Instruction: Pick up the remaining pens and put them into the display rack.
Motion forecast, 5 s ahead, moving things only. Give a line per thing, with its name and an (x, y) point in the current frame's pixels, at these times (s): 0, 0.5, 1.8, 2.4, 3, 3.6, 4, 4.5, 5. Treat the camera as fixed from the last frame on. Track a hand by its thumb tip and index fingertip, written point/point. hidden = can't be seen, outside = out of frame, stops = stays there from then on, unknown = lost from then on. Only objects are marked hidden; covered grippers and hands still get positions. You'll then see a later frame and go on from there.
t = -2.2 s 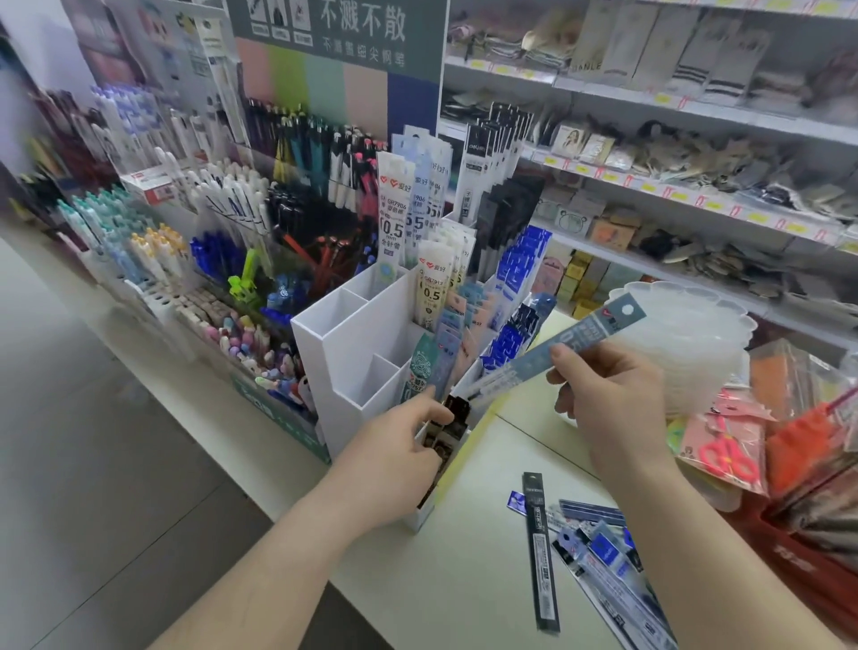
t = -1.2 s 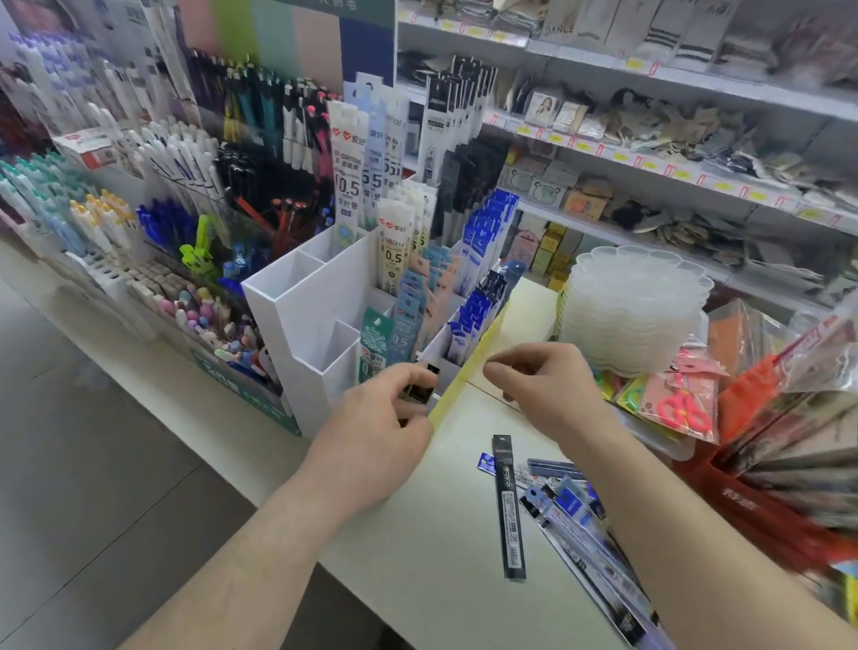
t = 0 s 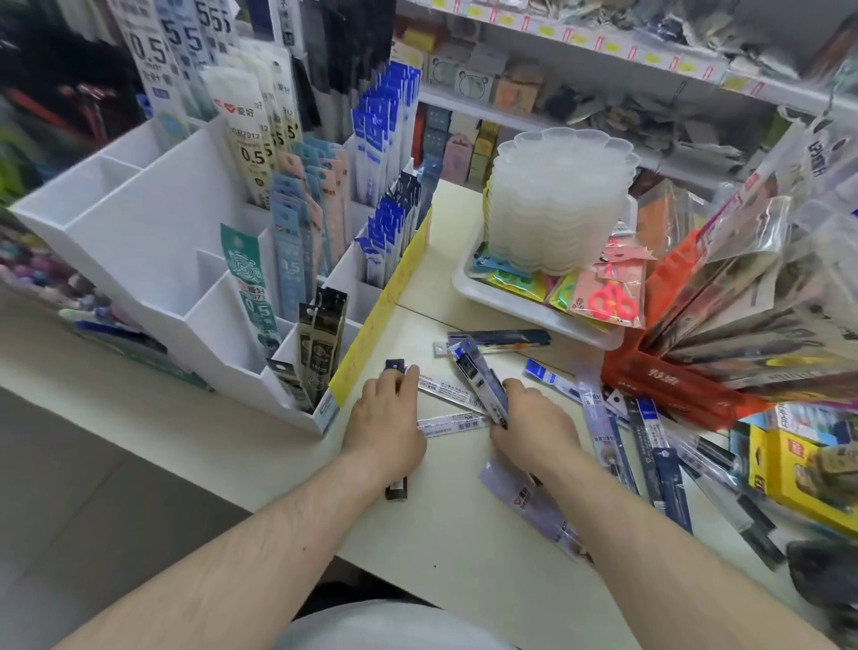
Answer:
long black refill pack: (395, 429) (392, 404) (409, 357) (398, 373) (373, 308) hidden hidden hidden hidden
bunch of assorted refill packs: (493, 398) (469, 376) (499, 328) (451, 371) (390, 338) (353, 384) (325, 401) (324, 403) (366, 414)
white refill pack with blue tab: (442, 390) (442, 390) (442, 390) (442, 390) (442, 390) (442, 390) (393, 386) (449, 355) (443, 392)
dark blue refill pack: (499, 340) (499, 340) (499, 340) (499, 340) (499, 340) (499, 340) (499, 340) (499, 340) (482, 390)
black-and-white Deli refill pack: hidden hidden hidden hidden hidden (370, 386) (345, 392) (366, 401) (370, 421)
left hand: (417, 426)/(411, 366) (386, 424)/(381, 396) (430, 392)/(440, 362) (398, 419)/(421, 410) (440, 351)/(451, 346) (400, 365)/(399, 361) (381, 380)/(374, 373) (391, 390)/(387, 378) (387, 414)/(386, 401)
right hand: (495, 423)/(506, 399) (502, 408)/(500, 391) (480, 345)/(491, 327) (444, 414)/(450, 384) (397, 414)/(420, 331) (532, 499)/(540, 473) (423, 391)/(408, 374) (475, 370)/(466, 351) (448, 395)/(438, 374)

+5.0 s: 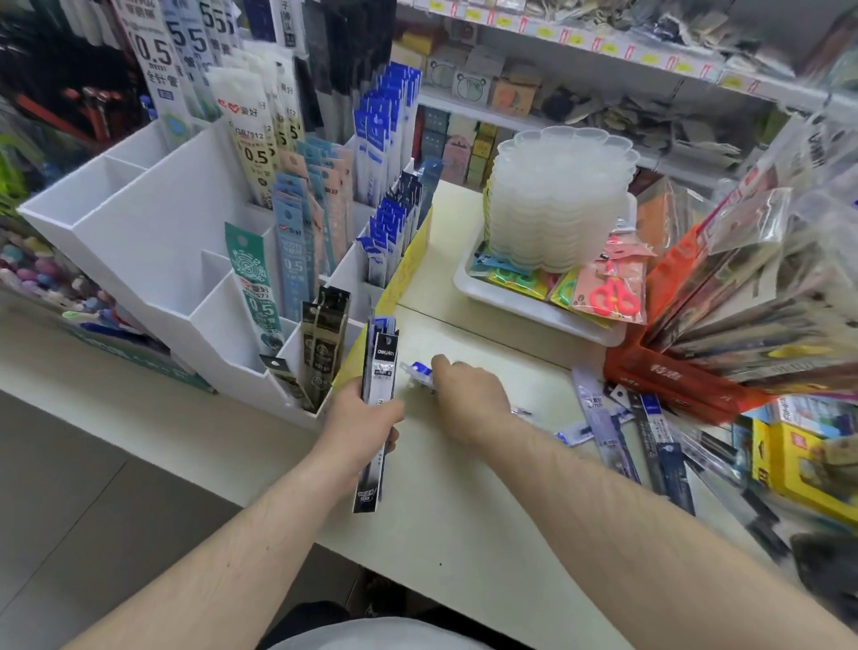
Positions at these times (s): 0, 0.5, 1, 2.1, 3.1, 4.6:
bunch of assorted refill packs: (375, 409) (423, 425) (454, 415) (435, 414) (425, 402) (371, 396)
lavender cartoon refill pack: hidden (488, 393) (621, 409) (515, 420) (558, 321) (496, 295)
lavender cartoon refill pack: (602, 426) (602, 426) (593, 398) (504, 428) (547, 405) (477, 357)
dark blue refill pack: (483, 381) (465, 425) hidden hidden hidden hidden
blue-topped clear Deli refill pack: (590, 429) (590, 429) (590, 429) (502, 400) (623, 343) (454, 350)
black-and-white Deli refill pack: (375, 420) (419, 435) (449, 425) (431, 430) (417, 409) (368, 413)
left hand: (392, 412)/(391, 400) (450, 417)/(462, 409) (481, 433)/(474, 416) (472, 430)/(483, 410) (476, 397)/(453, 375) (425, 418)/(425, 394)
right hand: (452, 393)/(443, 373) (454, 391)/(457, 385) (583, 408)/(596, 430) (461, 398)/(465, 403) (509, 303)/(497, 323) (509, 240)/(473, 244)

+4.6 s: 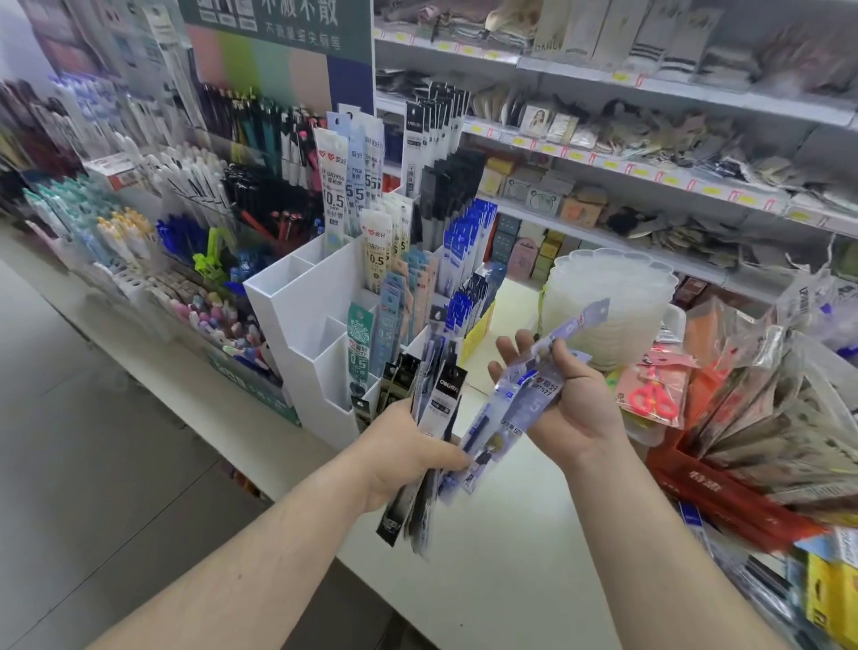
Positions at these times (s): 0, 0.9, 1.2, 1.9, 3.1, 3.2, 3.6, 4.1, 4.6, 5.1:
bunch of assorted refill packs: (426, 440) (394, 427) (378, 401) (259, 368) (273, 378) (304, 378) (418, 361) (471, 371) (412, 381) (367, 398)
lavender cartoon refill pack: (530, 375) (486, 380) (442, 347) (454, 317) (339, 352) stops
lavender cartoon refill pack: (512, 422) (578, 297) (479, 345) (478, 301) (352, 334) stops
blue-topped clear Deli refill pack: (493, 409) (425, 367) (401, 352) (279, 343) (296, 347) (319, 347) hidden hidden hidden (374, 373)
black-and-white Deli refill pack: (422, 453) (385, 441) (373, 415) (258, 387) (271, 393) (300, 395) (418, 373) (480, 371) (458, 401) (424, 412)
black-and-white Deli refill pack: hidden hidden hidden hidden hidden hidden hidden hidden (414, 382) (387, 414)
left hand: (466, 467)/(468, 445) (433, 459)/(429, 432) (421, 418)/(414, 398) (303, 363)/(295, 364) (327, 370)/(318, 366) (351, 368)/(337, 370) (464, 365)/(454, 358) (503, 405)/(502, 367) (448, 399)/(455, 369) (386, 428)/(417, 391)
right hand: (549, 336)/(518, 337) (587, 281)/(568, 281) (463, 348)/(469, 356) (444, 326)/(449, 339) (372, 351)/(371, 344) (386, 364)/(379, 366) (495, 388)/(428, 390) (451, 377)/(478, 376) (460, 369)/(449, 370) (382, 391)/(376, 382)

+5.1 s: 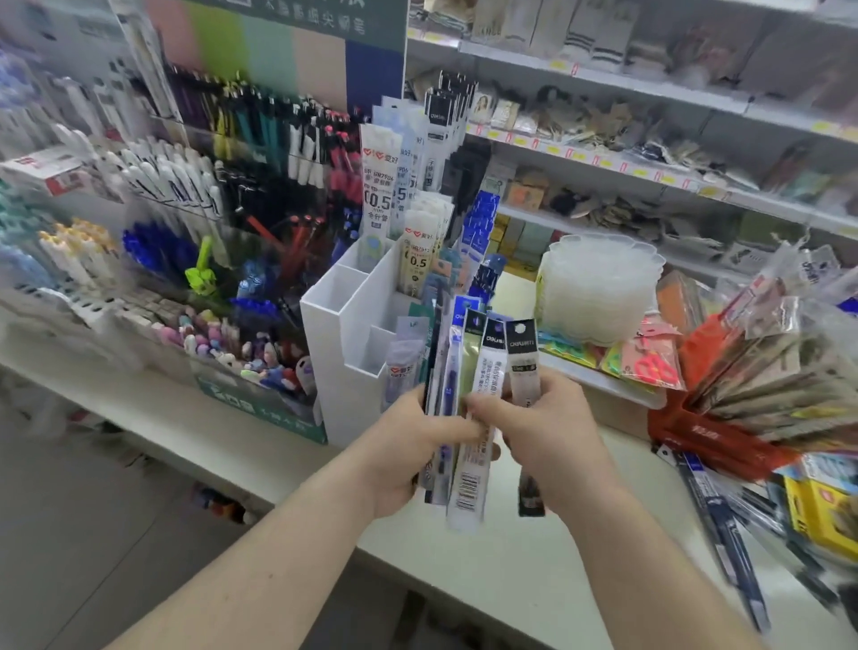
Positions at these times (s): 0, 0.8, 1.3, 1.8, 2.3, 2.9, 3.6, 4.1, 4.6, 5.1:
bunch of assorted refill packs: (450, 409) (491, 362) (502, 372) (464, 367) (480, 355) (468, 335) (479, 346) (402, 288) (382, 251) (378, 219)
blue-topped clear Deli refill pack: (454, 382) (479, 342) (499, 355) (455, 351) (471, 336) (462, 318) (476, 324) (392, 269) (363, 231) (360, 198)
black-and-white Deli refill pack: (527, 415) (589, 365) (543, 393) (547, 385) (532, 368) (543, 352) (536, 359) (582, 326) (575, 247) (532, 115)
black-and-white Deli refill pack: (481, 422) (559, 397) (532, 396) (502, 377) (507, 365) (503, 348) (529, 357) (578, 330) (572, 251) (529, 120)
gold-and-black refill pack: (468, 375) (493, 359) (511, 365) (465, 367) (481, 357) (473, 337) (485, 342) (408, 288) (380, 247) (379, 219)
light blue 0.5 refill pack: hidden (513, 370) (514, 371) (478, 355) (496, 345) (488, 318) (503, 332) (425, 274) (398, 237) (396, 204)
left hand: (485, 437)/(497, 394) (513, 391)/(497, 359) (538, 401)/(516, 364) (504, 391)/(488, 367) (510, 380)/(490, 346) (502, 361)/(482, 329) (509, 376)/(493, 345) (443, 304)/(439, 287) (422, 256)/(402, 236) (424, 223)/(397, 201)
right hand: (470, 399)/(471, 392) (543, 372)/(550, 374) (517, 359)/(504, 358) (553, 344)/(533, 350) (525, 334)/(531, 333) (550, 312)/(521, 303) (532, 337)/(522, 342) (576, 317)/(580, 324) (566, 241)/(568, 246) (520, 111)/(523, 121)

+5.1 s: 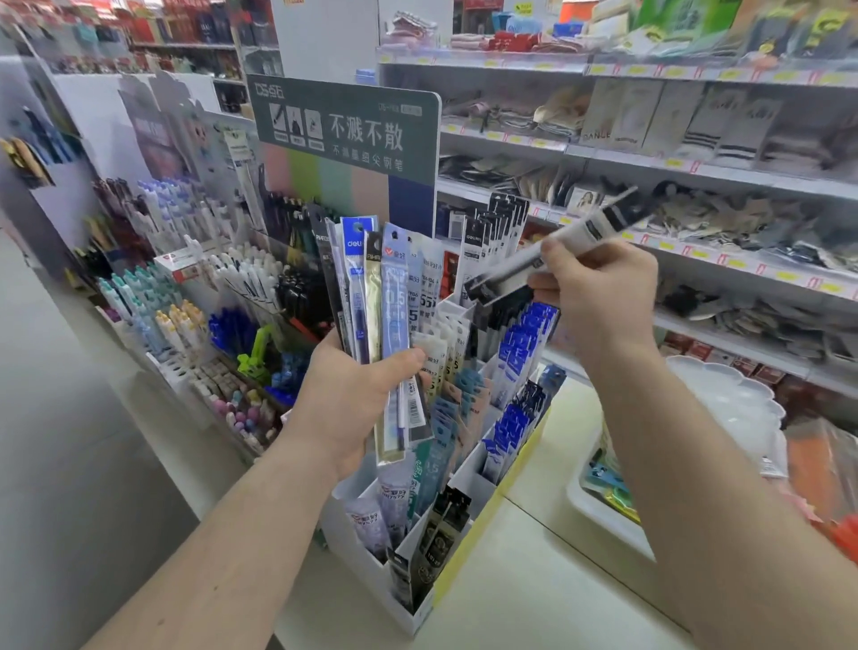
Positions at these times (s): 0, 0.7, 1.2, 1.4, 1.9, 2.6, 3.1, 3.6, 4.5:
bunch of assorted refill packs: (374, 342) (381, 344) (465, 418) (473, 435) (464, 446) (456, 456) (445, 451) (443, 446) (372, 402)
blue-topped clear Deli refill pack: (358, 322) (365, 324) (454, 397) (469, 417) (470, 440) (456, 449) (444, 444) (443, 442) (370, 389)
black-and-white Deli refill pack: (556, 247) (469, 266) hidden hidden hidden hidden hidden hidden hidden
black-and-white Deli refill pack: (554, 251) (467, 269) hidden hidden hidden hidden hidden hidden hidden
gold-and-black refill pack: (375, 342) (378, 346) (473, 428) (497, 455) (532, 479) (495, 479) (489, 511) (510, 471) (475, 525)
light blue 0.5 refill pack: (395, 328) (402, 331) (502, 407) (525, 442) (575, 457) (563, 455) (565, 452) (570, 444) (535, 476)
dark grey barcode refill pack: hidden hidden hidden hidden hidden (486, 500) (471, 481) (466, 479) (401, 438)
left hand: (419, 352)/(402, 324) (420, 358)/(408, 330) (508, 458)/(511, 412) (506, 470)/(522, 425) (514, 483)/(498, 437) (501, 481)/(490, 449) (496, 471)/(501, 462) (489, 490)/(480, 444) (410, 416)/(394, 391)
right hand: (544, 241)/(545, 252) (449, 279)/(474, 287) (467, 409)/(477, 410) (501, 423)/(505, 426) (516, 450)/(533, 468) (498, 439)/(504, 423) (500, 478)/(497, 453) (508, 422)/(524, 447) (501, 487)/(499, 514)

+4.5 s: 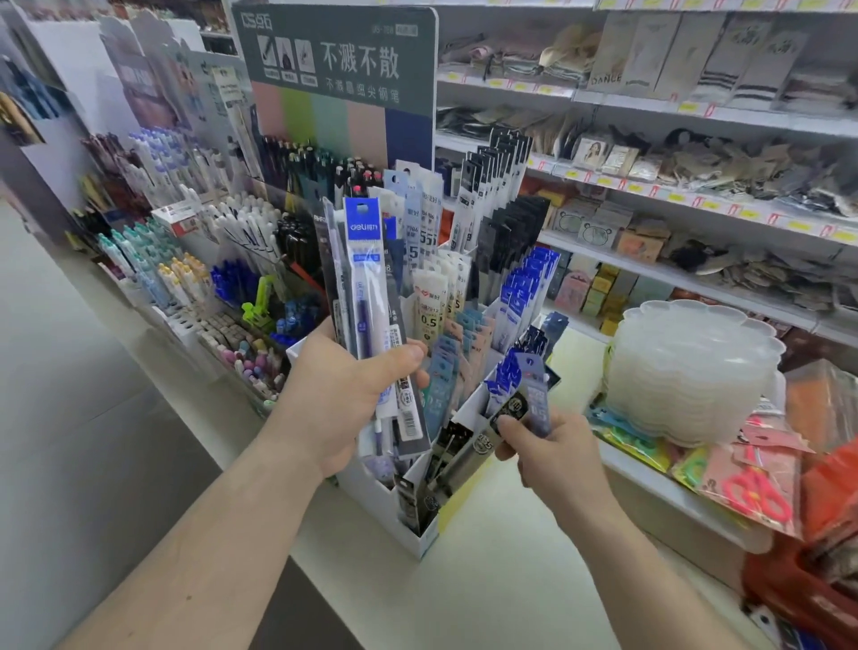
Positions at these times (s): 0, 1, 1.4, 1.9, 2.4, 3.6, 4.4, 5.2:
bunch of assorted refill packs: (374, 335) (426, 366) (338, 322) (308, 322) (326, 328) (506, 415) (434, 351) (385, 322)
blue-topped clear Deli refill pack: (371, 322) (428, 356) (335, 314) (305, 315) (325, 321) (509, 404) (433, 341) (383, 315)
gold-and-black refill pack: (476, 449) (432, 476) stops
light blue 0.5 refill pack: (535, 409) (538, 425) (557, 316) (493, 230) (504, 345) hidden hidden hidden
dark grey barcode refill pack: (404, 369) (452, 406) (369, 360) (343, 355) (359, 362) (545, 451) (601, 415) (525, 236)
left hand: (412, 346)/(395, 325) (472, 389)/(456, 365) (379, 335)/(363, 320) (349, 330)/(336, 317) (367, 340)/(355, 326) (526, 449)/(551, 413) (459, 369)/(475, 362) (410, 333)/(421, 326)
right hand: (502, 420)/(500, 443) (538, 394)/(543, 407) (562, 310)/(559, 321) (492, 229)/(491, 241) (504, 345)/(500, 351) (514, 400)/(512, 378) (592, 371)/(551, 374) (520, 231)/(515, 244)

